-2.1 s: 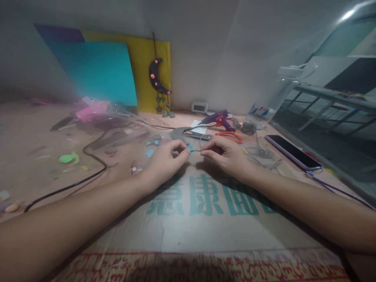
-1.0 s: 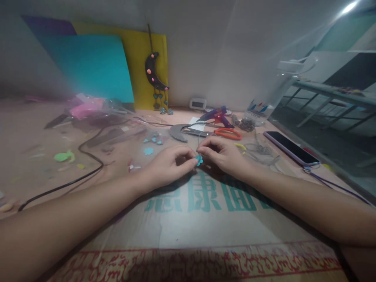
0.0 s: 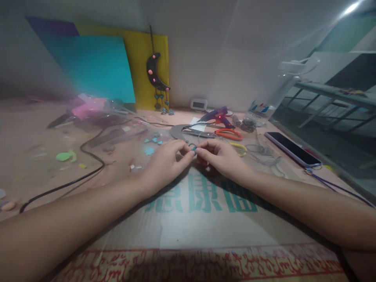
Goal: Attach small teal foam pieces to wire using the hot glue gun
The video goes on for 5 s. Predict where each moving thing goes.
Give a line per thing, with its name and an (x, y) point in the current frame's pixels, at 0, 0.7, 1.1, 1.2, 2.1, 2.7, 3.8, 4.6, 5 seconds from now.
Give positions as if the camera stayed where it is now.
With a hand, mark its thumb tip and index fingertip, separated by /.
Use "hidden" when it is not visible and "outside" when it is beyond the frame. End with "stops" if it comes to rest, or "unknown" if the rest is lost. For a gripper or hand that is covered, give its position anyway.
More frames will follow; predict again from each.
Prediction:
left hand: (193, 153)/(188, 160) (193, 150)/(190, 159) (192, 151)/(191, 147) (193, 152)/(193, 148) (194, 155)/(192, 152) (192, 152)/(189, 155) (193, 151)/(193, 157) (187, 142)/(185, 146) (187, 143)/(186, 147)
right hand: (194, 150)/(196, 154) (196, 145)/(198, 157) (196, 147)/(200, 154) (196, 147)/(200, 154) (196, 148)/(199, 155) (196, 152)/(196, 156) (198, 148)/(193, 136) (200, 146)/(198, 155) (212, 131)/(210, 132)

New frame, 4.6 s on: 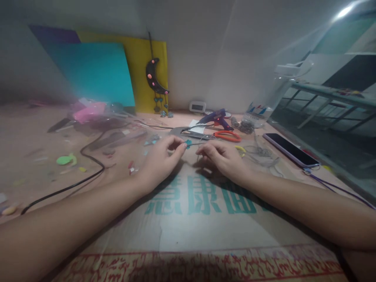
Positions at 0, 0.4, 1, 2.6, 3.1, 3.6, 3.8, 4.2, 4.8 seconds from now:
gray wire with teal foam piece: (189, 144) (192, 145) (195, 150) (192, 146) (189, 144) stops
blue hot glue gun: (216, 118) (216, 118) (216, 118) (238, 109) (231, 131) (225, 151) stops
left hand: (185, 145)/(184, 149) (186, 146)/(185, 150) (192, 152)/(190, 158) (187, 149)/(187, 153) (186, 147)/(186, 151) stops
right hand: (199, 148)/(197, 157) (210, 133)/(209, 135) (198, 147)/(198, 152) (223, 118)/(220, 125) unknown

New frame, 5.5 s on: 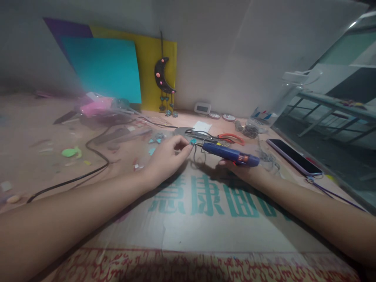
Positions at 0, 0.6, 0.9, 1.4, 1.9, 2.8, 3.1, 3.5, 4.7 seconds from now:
blue hot glue gun: (230, 154) (230, 153) (231, 153) (230, 154) (229, 156) (241, 107) (218, 118) (216, 116) (219, 118)
right hand: (216, 159)/(227, 161) (217, 159)/(228, 162) (217, 159)/(229, 161) (217, 161)/(227, 162) (217, 162)/(227, 164) (232, 112)/(233, 117) (217, 122)/(218, 123) (214, 124)/(217, 123) (201, 149)/(193, 150)

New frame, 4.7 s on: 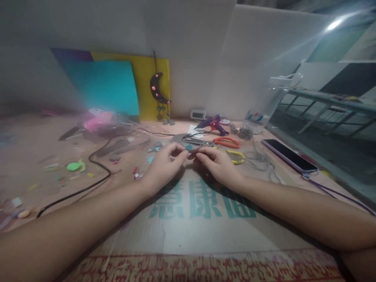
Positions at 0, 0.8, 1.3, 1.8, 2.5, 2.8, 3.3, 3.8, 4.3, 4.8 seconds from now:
gray wire with teal foam piece: (190, 148) (196, 155) (191, 173) (195, 160) stops
left hand: (187, 152)/(186, 156) (189, 159)/(192, 157) (189, 157)/(193, 158) (190, 156)/(192, 150) (193, 159)/(189, 162) (193, 158)/(190, 163) (193, 161)/(190, 168) (192, 161)/(190, 169) (192, 161)/(187, 169) (192, 161)/(187, 170)
right hand: (197, 154)/(189, 156) (196, 155)/(200, 160) (192, 174)/(196, 175) (197, 160)/(200, 161) (198, 158)/(200, 161) (197, 158)/(200, 161) (197, 160)/(199, 163) (196, 159)/(197, 162) stops

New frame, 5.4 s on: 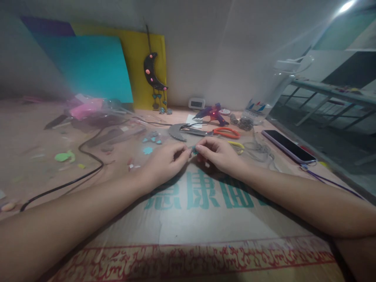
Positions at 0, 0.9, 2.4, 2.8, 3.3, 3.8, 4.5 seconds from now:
left hand: (190, 153)/(186, 162) (190, 157)/(186, 163) (189, 149)/(187, 154) (188, 146)/(186, 152) (189, 146)/(189, 152) (190, 149)/(187, 155) (188, 148)/(185, 155)
right hand: (195, 147)/(198, 153) (194, 148)/(196, 154) (195, 146)/(196, 153) (202, 138)/(201, 141) (195, 144)/(198, 150) (196, 143)/(194, 142) (196, 145)/(193, 141)

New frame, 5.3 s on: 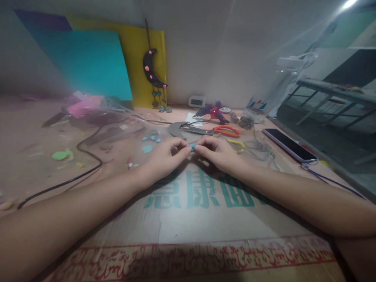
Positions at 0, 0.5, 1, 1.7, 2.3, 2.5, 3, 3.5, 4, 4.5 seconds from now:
small teal and gray foam piece: (158, 140) (158, 140) (158, 140) (158, 140) (158, 140) (158, 140) (158, 140) (158, 140) (161, 139) (161, 126)
left hand: (192, 148)/(189, 155) (188, 148)/(185, 154) (190, 148)/(186, 156) (193, 151)/(189, 157) (178, 146)/(187, 149) (147, 121)/(153, 123) (153, 132)/(156, 133) (155, 123)/(160, 121) (164, 137)/(168, 141) (160, 128)/(165, 125)

